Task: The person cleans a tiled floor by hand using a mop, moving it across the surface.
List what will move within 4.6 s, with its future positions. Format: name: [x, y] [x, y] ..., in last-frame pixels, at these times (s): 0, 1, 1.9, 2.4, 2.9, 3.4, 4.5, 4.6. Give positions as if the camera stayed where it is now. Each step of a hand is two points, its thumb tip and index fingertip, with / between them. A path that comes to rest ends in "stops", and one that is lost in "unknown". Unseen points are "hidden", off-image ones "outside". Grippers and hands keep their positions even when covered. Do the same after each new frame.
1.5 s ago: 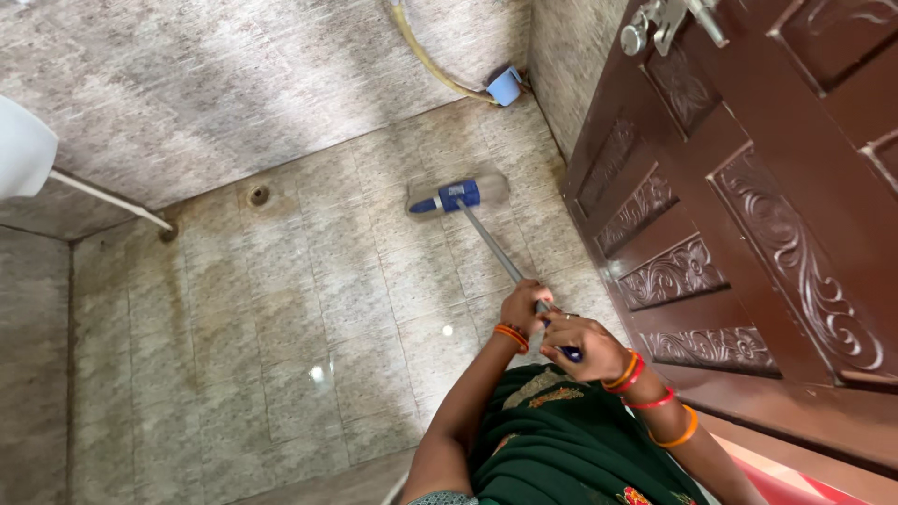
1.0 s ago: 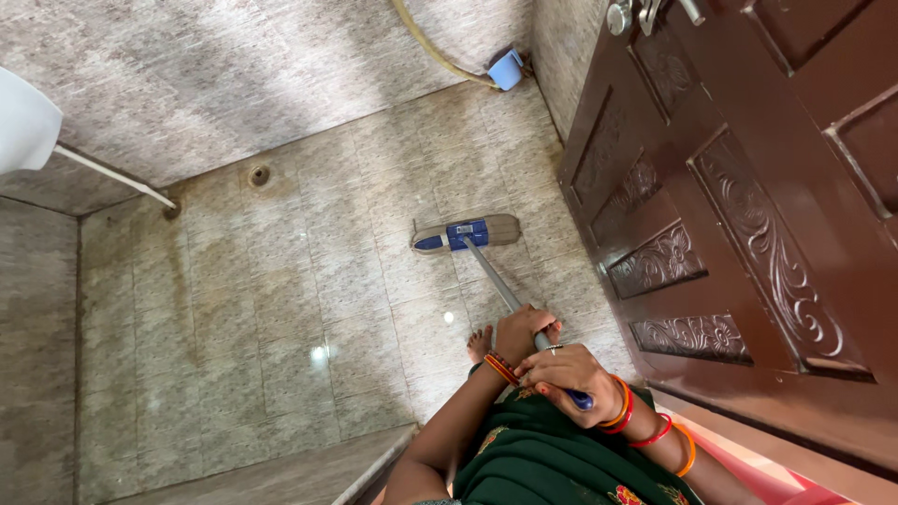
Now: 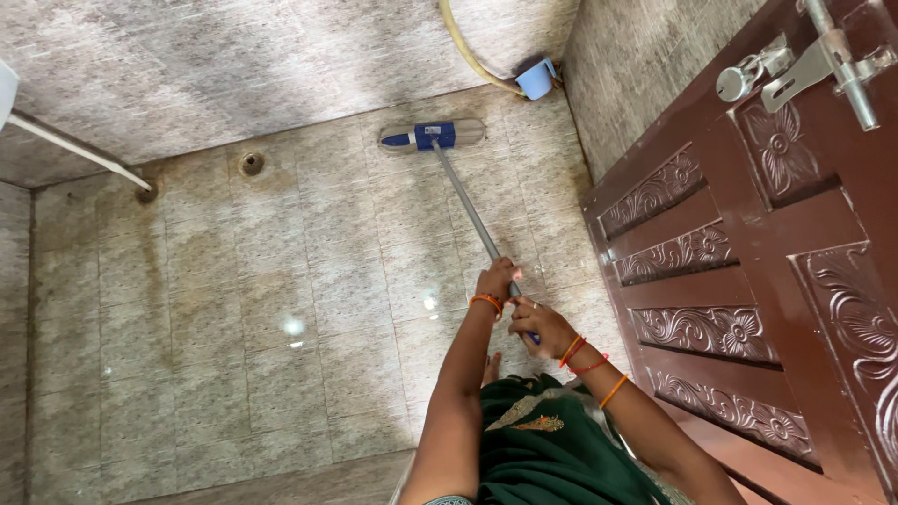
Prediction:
blue flat mop with grey handle: [449, 168] [608, 322] [543, 179] [561, 241] [598, 328] [554, 246] [564, 276] [581, 312]
left hand: [515, 290]/[519, 276] [681, 410]/[651, 415] [564, 305]/[566, 298] [595, 353]/[598, 345] [650, 422]/[646, 411] [608, 344]/[607, 336] [611, 378]/[612, 367] [629, 392]/[631, 389]
right hand: [523, 334]/[514, 334] outside [554, 353]/[542, 347] [599, 423]/[598, 420] [660, 499]/[656, 488] [610, 398]/[599, 393] [629, 463]/[623, 448] [657, 491]/[643, 473]

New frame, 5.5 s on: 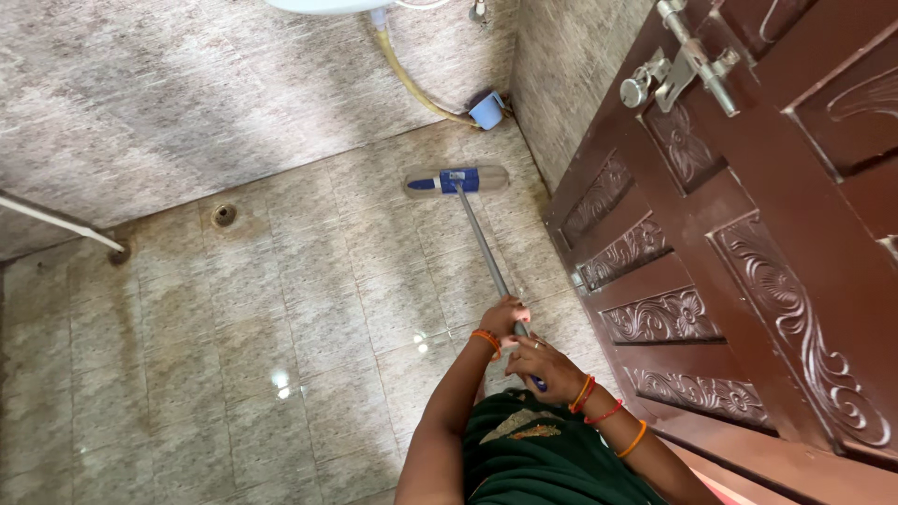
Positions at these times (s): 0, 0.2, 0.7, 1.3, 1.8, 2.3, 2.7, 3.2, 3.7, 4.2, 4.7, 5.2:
blue flat mop with grey handle: [469, 210] [465, 201] [481, 235] [535, 316] [461, 233] [434, 176] [451, 221] [511, 334] [448, 279] [372, 197] [398, 229] [505, 376]
left hand: [521, 337]/[526, 321] [516, 333]/[524, 321] [536, 343]/[540, 332] [621, 400]/[606, 402] [536, 322]/[527, 322] [505, 281]/[503, 280] [534, 324]/[529, 324] [618, 411]/[609, 395] [539, 342]/[534, 338] [466, 291]/[466, 284] [505, 321]/[502, 316] [629, 438]/[623, 421]
right hand: [528, 375]/[510, 373] [523, 378]/[508, 374] [543, 402]/[537, 390] [615, 471]/[601, 470] [513, 358]/[498, 358] [488, 314]/[483, 293] [525, 363]/[518, 346] [615, 456]/[602, 440] [533, 391]/[519, 379] [466, 325]/[455, 321] [513, 365]/[505, 362] [668, 504]/[656, 494]

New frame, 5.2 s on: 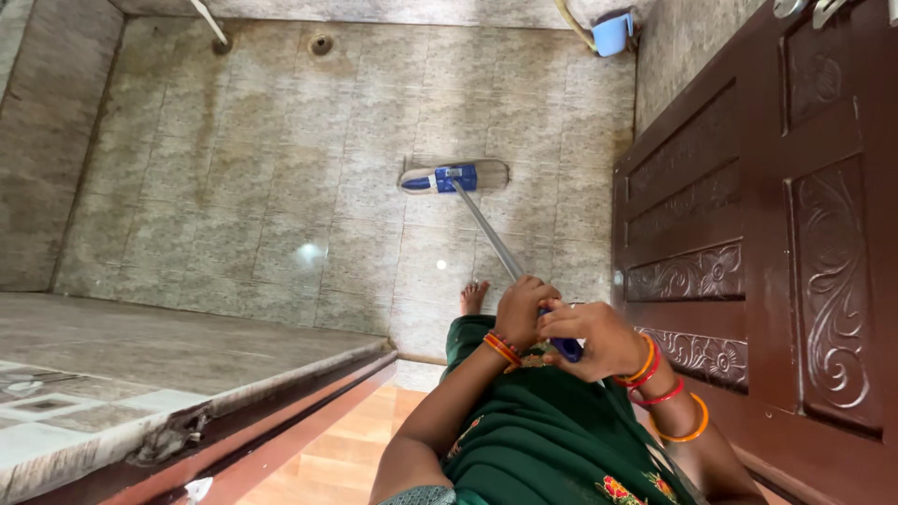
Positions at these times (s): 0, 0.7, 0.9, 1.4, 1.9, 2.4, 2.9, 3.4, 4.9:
blue flat mop with grey handle: [469, 203] [405, 120] [402, 95] [415, 110] [462, 205] [439, 156] [405, 78] [432, 115] [536, 77]
left hand: [553, 319]/[555, 303] [468, 223]/[466, 223] [458, 209]/[456, 201] [482, 227]/[482, 225] [540, 289]/[535, 288] [498, 256]/[497, 255] [450, 193]/[452, 182] [481, 230]/[479, 219] [514, 202]/[519, 198]
right hand: [551, 354]/[544, 339] [439, 242]/[429, 235] [446, 231]/[437, 227] [471, 260]/[464, 257] [525, 320]/[516, 311] [473, 282]/[458, 272] [421, 208]/[417, 205] [436, 243]/[438, 243] [466, 221]/[467, 215]

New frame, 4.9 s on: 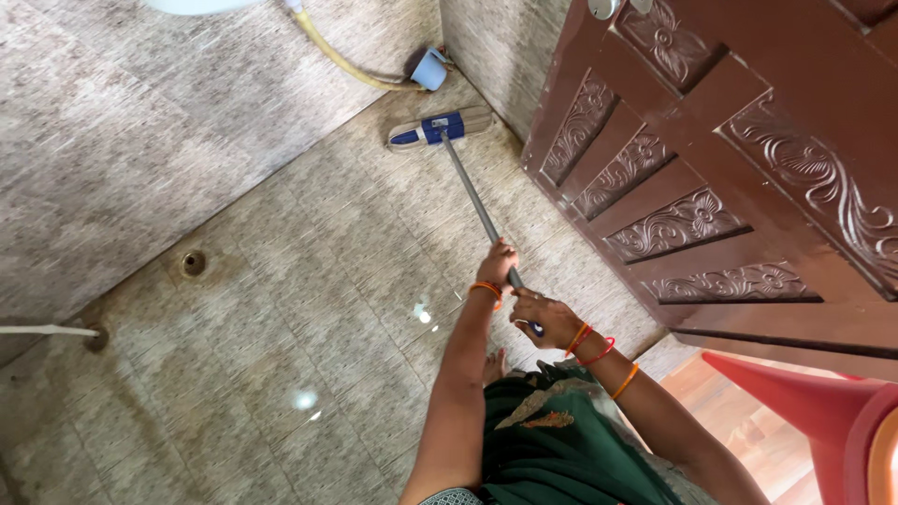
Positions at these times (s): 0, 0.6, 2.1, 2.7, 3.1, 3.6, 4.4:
blue flat mop with grey handle: [456, 161] [507, 259] [468, 185] [520, 304] [494, 289] [437, 202] [477, 240]
left hand: [518, 265]/[519, 259] [580, 359]/[575, 352] [522, 306]/[525, 296] [629, 416]/[623, 393] [596, 380]/[583, 388] [510, 305]/[509, 304] [583, 355]/[583, 348]
right hand: [516, 326]/[512, 320] [602, 437]/[605, 436] [532, 373]/[526, 367] [638, 486]/[642, 477] [583, 473]/[578, 466] [496, 356]/[493, 352] [598, 409]/[598, 407]

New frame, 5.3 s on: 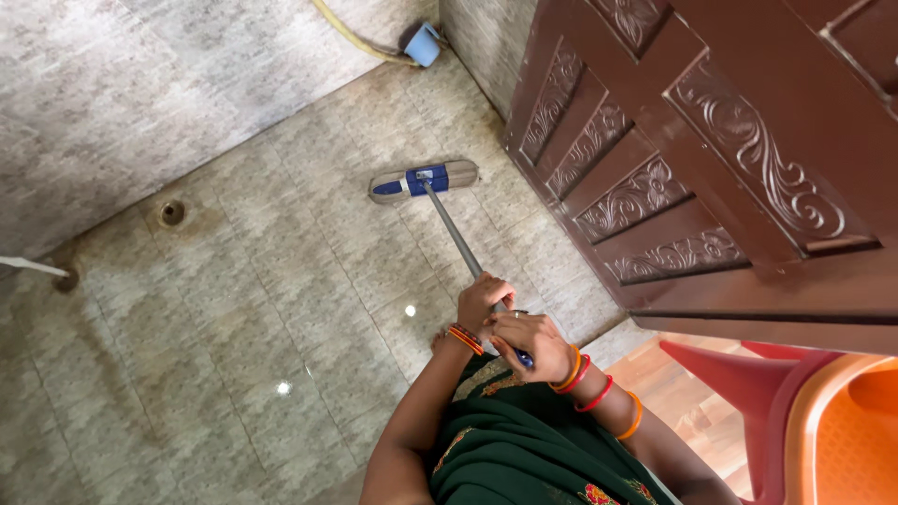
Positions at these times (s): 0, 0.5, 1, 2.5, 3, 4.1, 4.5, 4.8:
blue flat mop with grey handle: [439, 208] [416, 140] [424, 202] [369, 142] [403, 213] [341, 174] [331, 159] [345, 189]
left hand: [513, 301]/[511, 297] [480, 262]/[484, 251] [516, 312]/[517, 311] [453, 252]/[457, 244] [529, 311]/[522, 299] [457, 265]/[452, 253] [440, 255]/[442, 250] [466, 273]/[465, 272]
right hand: [497, 341]/[498, 340] [475, 290]/[475, 284] [510, 363]/[511, 359] [448, 292]/[446, 285] [525, 335]/[523, 337] [448, 287]/[444, 282] [446, 290]/[438, 277] [461, 314]/[461, 306]

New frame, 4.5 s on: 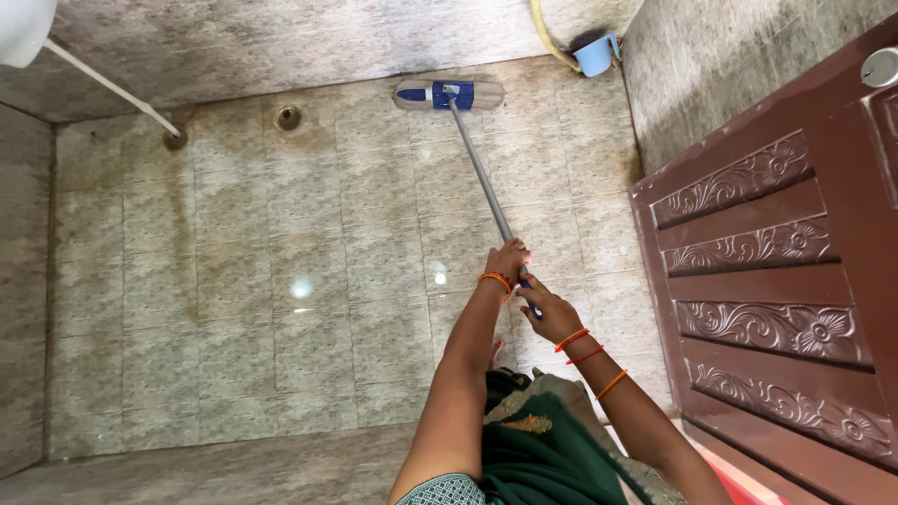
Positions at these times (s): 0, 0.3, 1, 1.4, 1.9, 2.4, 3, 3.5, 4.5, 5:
blue flat mop with grey handle: [463, 132] [471, 171] [471, 265] [448, 183] [448, 141] [530, 247] [590, 243] [588, 158] [579, 337] [579, 251]
left hand: [521, 269]/[525, 264] [543, 299]/[543, 298] [553, 378]/[550, 371] [507, 297]/[507, 295] [525, 285]/[524, 277] [616, 438]/[615, 427] [623, 395]/[613, 391] [577, 302]/[588, 296] [594, 493]/[600, 476] [585, 386]/[585, 380]
right hand: [521, 310]/[518, 294] [539, 349]/[542, 341] [545, 440]/[538, 419] [493, 349]/[494, 344] [516, 318]/[516, 312] [629, 483]/[631, 489] [625, 432]/[618, 438] [565, 334]/[570, 328] outside [594, 437]/[585, 427]

